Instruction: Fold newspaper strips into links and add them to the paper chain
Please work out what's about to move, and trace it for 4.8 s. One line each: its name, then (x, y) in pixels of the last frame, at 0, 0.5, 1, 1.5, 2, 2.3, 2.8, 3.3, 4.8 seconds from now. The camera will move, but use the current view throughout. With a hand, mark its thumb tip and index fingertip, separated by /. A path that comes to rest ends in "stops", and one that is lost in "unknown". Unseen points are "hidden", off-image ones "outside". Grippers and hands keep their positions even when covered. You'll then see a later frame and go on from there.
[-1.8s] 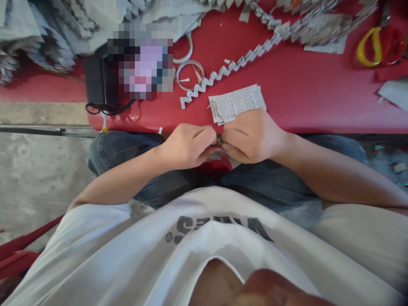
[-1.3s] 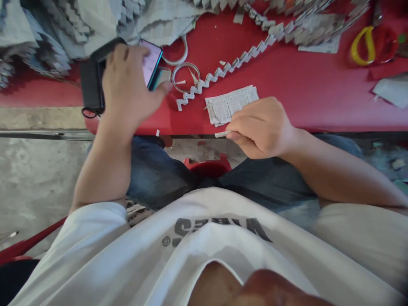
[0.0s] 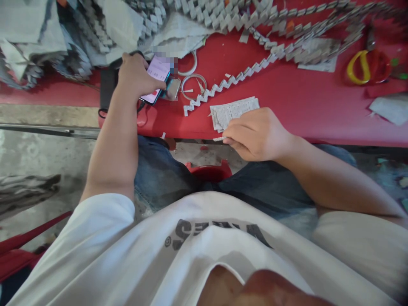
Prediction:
folded newspaper strip link: (220, 139) (218, 136) (216, 136) (215, 136) (215, 136) (215, 135) (219, 129) (227, 111) (220, 106)
zigzag newspaper chain: (237, 78) (237, 78) (237, 78) (237, 78) (237, 78) (237, 78) (237, 78) (245, 69) (243, 54)
left hand: (165, 90)/(147, 66) (165, 90)/(148, 67) (166, 90)/(148, 68) (166, 93)/(146, 70) (166, 93)/(147, 70) (166, 93)/(145, 71) (184, 97)/(181, 90) (209, 111)/(199, 116) (213, 93)/(207, 96)
right hand: (223, 139)/(226, 140) (222, 136)/(226, 138) (220, 136)/(223, 136) (218, 136)/(222, 136) (218, 136)/(221, 136) (218, 135)/(222, 135) (223, 125)/(220, 127) (230, 116)/(221, 109) (224, 113)/(221, 107)

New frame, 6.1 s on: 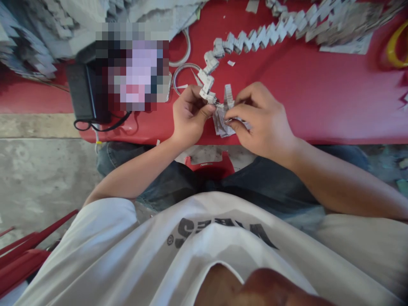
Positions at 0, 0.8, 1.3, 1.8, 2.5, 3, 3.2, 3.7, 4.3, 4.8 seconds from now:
folded newspaper strip link: (229, 102) (227, 123) (229, 124) (230, 123) (227, 123) (230, 122) (228, 123) (230, 121) (229, 121) (241, 122)
zigzag newspaper chain: (247, 41) (242, 56) (241, 58) (243, 58) (244, 58) (245, 57) (250, 57) (246, 54) (240, 56) (235, 59)
left hand: (221, 96)/(211, 95) (220, 119)/(210, 114) (221, 119)/(213, 114) (216, 118)/(214, 113) (220, 117)/(214, 113) (221, 119)/(215, 113) (220, 121)/(216, 113) (221, 118)/(216, 110) (222, 116)/(214, 110) (222, 114)/(211, 111)
right hand: (231, 119)/(223, 122) (225, 115)/(235, 126) (224, 115)/(240, 123) (224, 112)/(240, 119) (221, 113)/(237, 121) (222, 113)/(239, 120) (222, 114)/(238, 121) (224, 111)/(240, 119) (224, 114)/(238, 121) (235, 113)/(247, 121)

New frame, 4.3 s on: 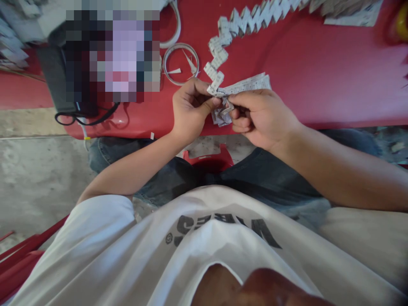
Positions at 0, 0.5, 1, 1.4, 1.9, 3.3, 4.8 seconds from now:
folded newspaper strip link: (227, 107) (240, 107) (231, 103) (227, 106) (230, 104) (233, 113) (232, 113)
zigzag newspaper chain: (238, 24) (232, 28) (231, 25) (240, 21) (245, 25) (241, 31) (241, 33)
left hand: (219, 102)/(210, 96) (219, 100)/(207, 98) (216, 98)/(209, 95) (220, 101)/(211, 94) (216, 103)/(211, 99) (220, 103)/(216, 105) (220, 103)/(216, 106)
right hand: (221, 100)/(237, 106) (234, 97)/(247, 105) (228, 91)/(231, 102) (219, 98)/(230, 108) (223, 102)/(239, 106) (234, 104)/(248, 108) (228, 104)/(246, 109)

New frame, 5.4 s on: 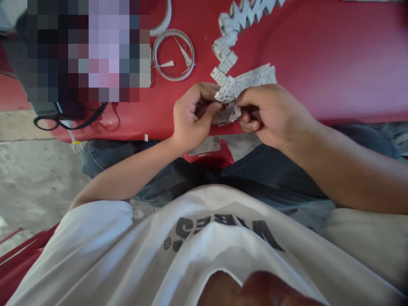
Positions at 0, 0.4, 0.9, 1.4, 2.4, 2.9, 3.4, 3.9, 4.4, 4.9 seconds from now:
folded newspaper strip link: (235, 111) (231, 106) (243, 102) (235, 104) (239, 104) (239, 104) (237, 105) (236, 106) stops
zigzag newspaper chain: (238, 17) (236, 21) (234, 28) (234, 29) (226, 34) (225, 35) stops
left hand: (219, 102)/(216, 101) (227, 108)/(218, 99) (220, 111)/(216, 93) (221, 110)/(224, 92) (218, 116)/(221, 96) (222, 113)/(222, 97) (221, 115)/(223, 95) (223, 110)/(220, 100) (228, 103)/(218, 97) (228, 105)/(217, 95)
right hand: (229, 104)/(245, 108) (228, 100)/(238, 109) (238, 94)/(242, 88) (238, 94)/(226, 99) (243, 99)/(229, 101) (247, 97)/(235, 100) (241, 100)/(235, 101) (234, 106)/(235, 105) (239, 104)/(237, 105) (237, 107)/(245, 106)

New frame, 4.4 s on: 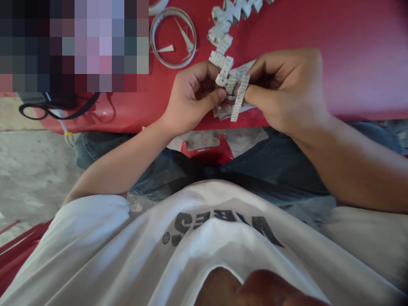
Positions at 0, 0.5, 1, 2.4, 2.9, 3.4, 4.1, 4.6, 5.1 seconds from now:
folded newspaper strip link: (240, 97) (238, 99) (232, 100) (220, 90) (226, 97) stops
zigzag newspaper chain: (231, 12) (229, 13) (226, 14) outside (257, 7) (249, 4) (242, 5) (242, 3) (245, 0)
left hand: (233, 93)/(221, 87) (232, 96)/(220, 85) (237, 98)/(219, 88) (213, 91)/(204, 77) (221, 103)/(218, 94) (218, 100)/(214, 92) stops
right hand: (244, 95)/(241, 96) (241, 98)/(251, 97) (239, 96)/(242, 94) (244, 62)/(246, 93) (228, 94)/(251, 101) (234, 94)/(238, 102) (231, 98)/(239, 107) (231, 97)/(239, 108) (231, 99)/(235, 109)

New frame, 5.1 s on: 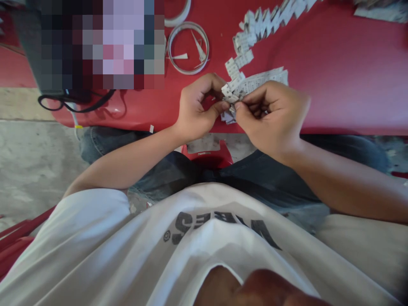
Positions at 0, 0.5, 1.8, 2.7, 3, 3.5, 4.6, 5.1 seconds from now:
folded newspaper strip link: (233, 104) (233, 99) (227, 94) (227, 90) (228, 87) (228, 90) (232, 94) (230, 100)
zigzag newspaper chain: (258, 24) (276, 19) (314, 14) (311, 7) (307, 9) (299, 15) (321, 18) (317, 24)
left hand: (228, 105)/(222, 97) (232, 98)/(216, 94) (227, 99)/(219, 85) (236, 96)/(217, 85) (235, 93)/(217, 83) (231, 93)/(216, 87) (241, 80)/(220, 87) (237, 79)/(218, 93)
right hand: (238, 105)/(242, 114) (232, 94)/(245, 101) (239, 95)/(227, 95) (236, 93)/(231, 89) (236, 85)/(232, 86) (239, 86)/(239, 93) (245, 98)/(234, 94) (240, 108)/(227, 95)

